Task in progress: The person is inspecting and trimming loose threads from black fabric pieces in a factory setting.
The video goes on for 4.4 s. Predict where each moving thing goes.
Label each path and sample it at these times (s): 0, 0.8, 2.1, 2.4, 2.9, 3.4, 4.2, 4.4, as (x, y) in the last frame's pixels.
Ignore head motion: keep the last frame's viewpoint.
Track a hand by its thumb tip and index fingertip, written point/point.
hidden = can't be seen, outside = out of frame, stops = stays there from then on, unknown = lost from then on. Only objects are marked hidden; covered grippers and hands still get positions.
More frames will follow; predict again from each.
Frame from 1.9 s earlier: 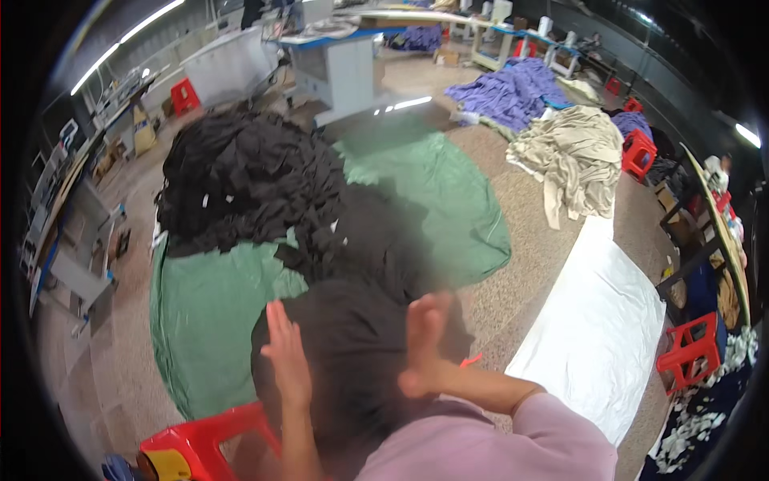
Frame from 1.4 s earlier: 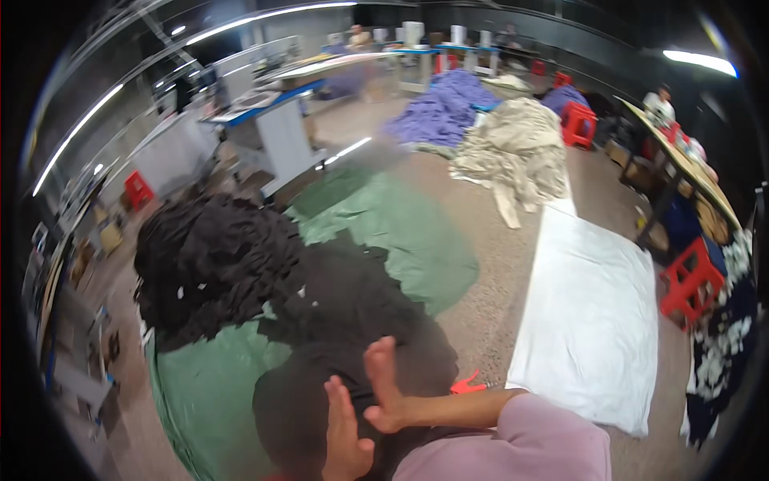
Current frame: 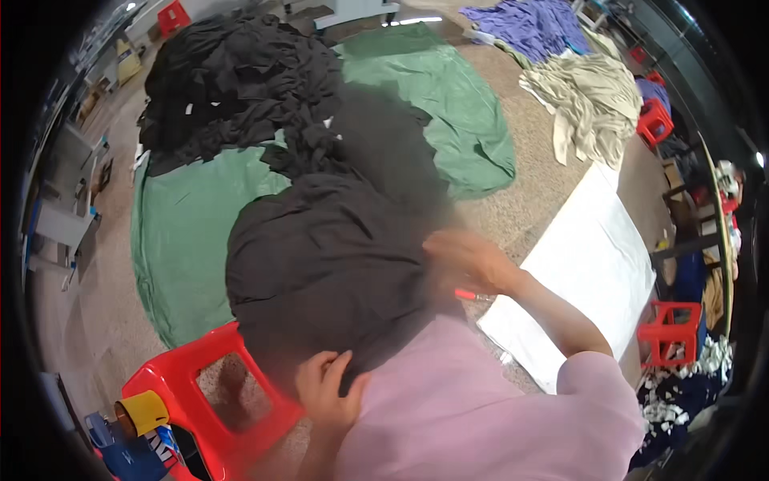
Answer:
black garment: (330, 274) (451, 284) (395, 254) (325, 273) (322, 265) (325, 259) (308, 285) (311, 287)
left hand: (366, 378)/(350, 358) (236, 352)/(231, 336) (294, 235)/(286, 239) (305, 234)/(309, 225) (311, 263)/(310, 274) (313, 277)/(313, 280) (329, 295)/(327, 288) (332, 310)/(331, 306)
right hand: (445, 289)/(431, 249) (451, 150)/(486, 112) (317, 285)/(321, 264) (346, 262)/(346, 251) (331, 283)/(324, 268) (332, 287)/(325, 273) (344, 284)/(346, 283) (349, 313)/(347, 305)

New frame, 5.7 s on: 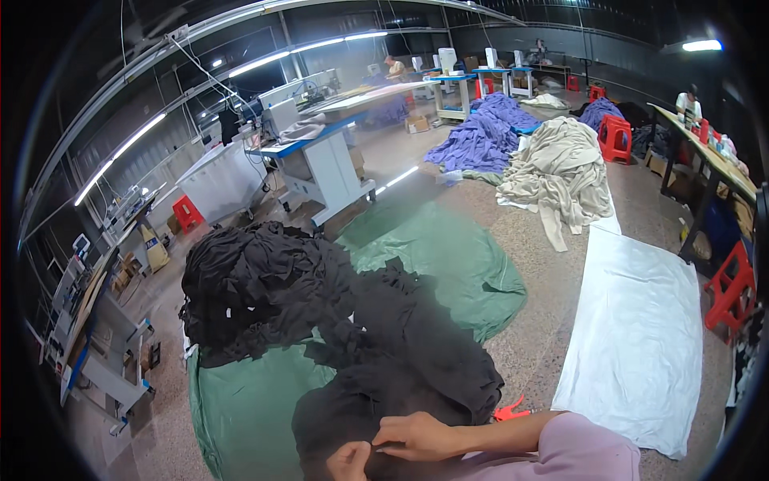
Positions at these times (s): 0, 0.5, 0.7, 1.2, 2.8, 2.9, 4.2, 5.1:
black garment: (373, 418) (364, 425) (360, 438) (343, 451) (342, 439) (341, 443) (334, 449) (340, 453)
left hand: (367, 443)/(369, 443) (379, 457)/(373, 453) (393, 456)/(389, 451) (391, 463)/(390, 460) (384, 443)/(388, 442) (385, 444)/(389, 443) (391, 448)/(393, 446) (402, 455)/(401, 450)
right hand: (384, 450)/(376, 441) (393, 461)/(383, 455) (403, 451)/(393, 445) (392, 448)/(395, 447) (400, 455)/(392, 450) (400, 454)/(391, 447) (407, 455)/(401, 449) (411, 454)/(401, 447)

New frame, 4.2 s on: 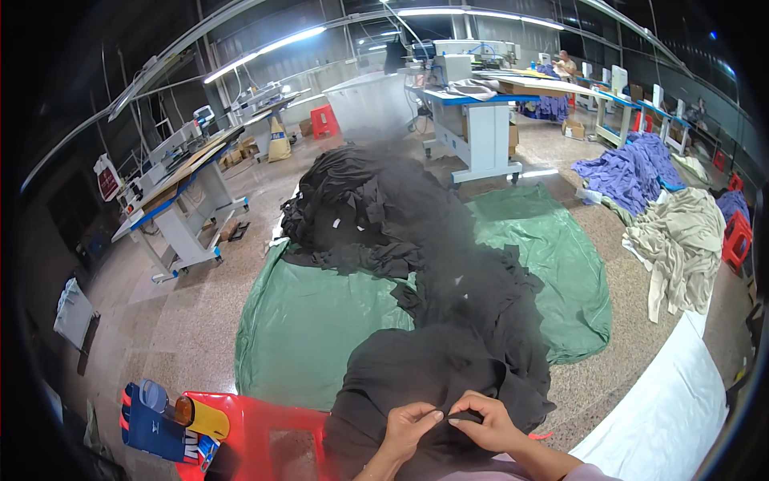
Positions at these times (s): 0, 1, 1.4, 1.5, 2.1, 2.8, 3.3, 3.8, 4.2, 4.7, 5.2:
black garment: (415, 391) (419, 400) (423, 402) (425, 402) (431, 401) (419, 204) (356, 145) (332, 271) stops
black garment: hidden hidden hidden hidden hidden (441, 391) (441, 391) (447, 402) (456, 380) (434, 392) (429, 390)
left hand: (438, 413)/(440, 412) (443, 424)/(444, 420) (439, 424)/(441, 421) (437, 423)/(439, 422) (437, 430)/(431, 399) (282, 245)/(287, 214) (401, 373)/(398, 357) (403, 387)/(407, 379) (438, 370)/(434, 363) (425, 362)/(423, 364) (427, 376)/(429, 378)
right hand: (450, 426)/(450, 418) (454, 427)/(452, 416) (453, 419)/(450, 412) (450, 415)/(447, 412) (491, 437)/(489, 412) (586, 143)/(580, 144) (487, 338)/(486, 327) (480, 376)/(488, 355) (511, 302)/(510, 295) (434, 388)/(440, 380) (442, 386)/(442, 377)

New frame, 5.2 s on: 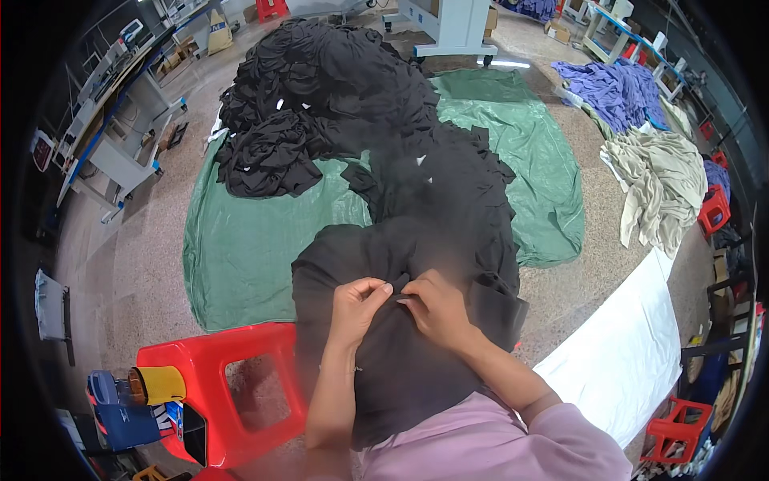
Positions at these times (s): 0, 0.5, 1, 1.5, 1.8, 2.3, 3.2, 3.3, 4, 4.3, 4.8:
black garment: (396, 325) (398, 326) (402, 326) (401, 330) (401, 330) (405, 329) (423, 324) (423, 322) (416, 324) (418, 325) (416, 331)
left hand: (389, 286)/(391, 288) (390, 291)/(394, 294) (391, 294)/(393, 297) (393, 301)/(390, 299) (392, 304)/(392, 299) (389, 295)/(387, 300) (411, 299)/(411, 300) (410, 301)/(410, 302) (413, 309)/(410, 309) (415, 311)/(413, 306) (408, 291)/(412, 298)
right hand: (409, 299)/(408, 290) (406, 302)/(404, 292) (408, 304)/(406, 295) (408, 307)/(405, 298) (409, 302)/(406, 295) (405, 310)/(407, 305) (427, 317)/(428, 307) (427, 315)/(426, 304) (427, 316)/(424, 305) (430, 306)/(427, 300) (426, 303)/(423, 301)

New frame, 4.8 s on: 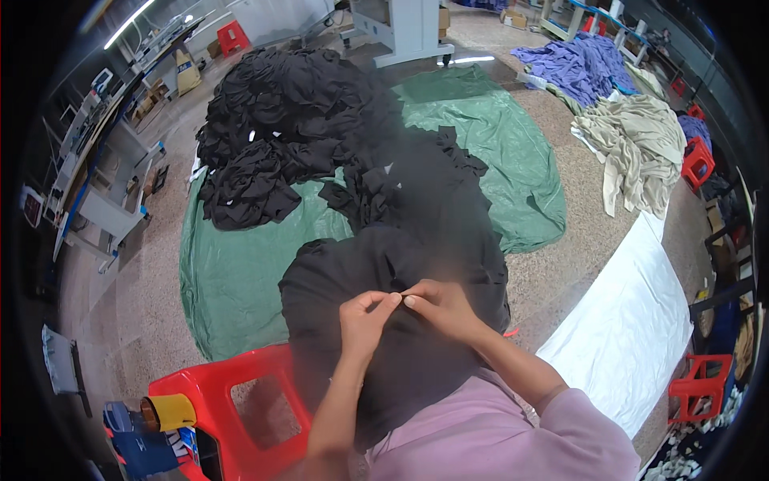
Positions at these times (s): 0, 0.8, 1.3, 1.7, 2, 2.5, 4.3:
black garment: (390, 325) (387, 330) (394, 325) (398, 318) (395, 317) (390, 318) (440, 382)
left hand: (389, 292)/(395, 298) (375, 300)/(377, 297) (408, 273)/(409, 279) (404, 291)/(405, 293) (403, 301)/(404, 304) (405, 310)/(405, 312) (389, 321)/(374, 265)
right hand: (408, 301)/(406, 299) (410, 304)/(411, 302) (396, 331)/(396, 323) (424, 317)/(424, 308) (416, 311)/(417, 303) (418, 318)/(416, 309) (670, 291)/(652, 278)

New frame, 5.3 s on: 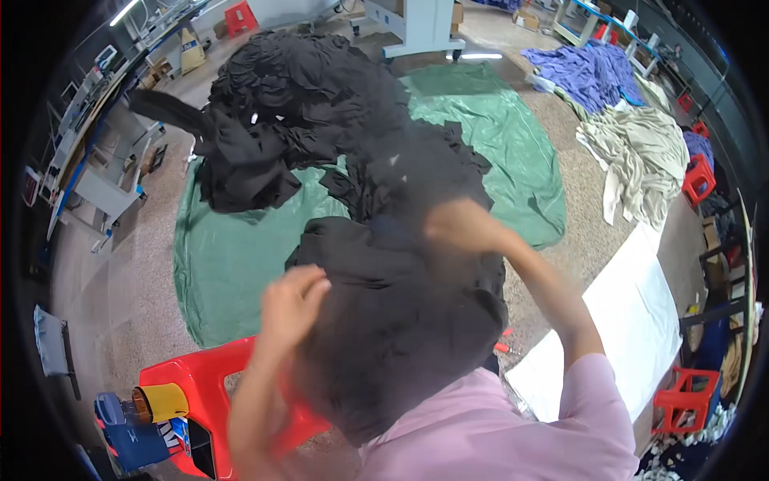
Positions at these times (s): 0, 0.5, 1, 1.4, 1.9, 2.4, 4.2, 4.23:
black garment: (234, 156) (242, 184) stops
black garment: (390, 325) (385, 329) (393, 303) (473, 310) (383, 331) (371, 331) (373, 338) (372, 337)
left hand: (320, 282)/(315, 273) (358, 336)/(363, 328) (402, 356)/(364, 338) (333, 349)/(324, 345) (351, 255)/(354, 267) (351, 253)/(345, 283) (382, 320)/(377, 325) (381, 320)/(378, 323)
right hand: (428, 232)/(430, 226) (388, 312)/(363, 309) (461, 200)/(451, 179) (608, 209)/(618, 147) (389, 289)/(402, 280) (379, 313)/(389, 294) (389, 307)/(388, 304) (388, 307)/(388, 305)

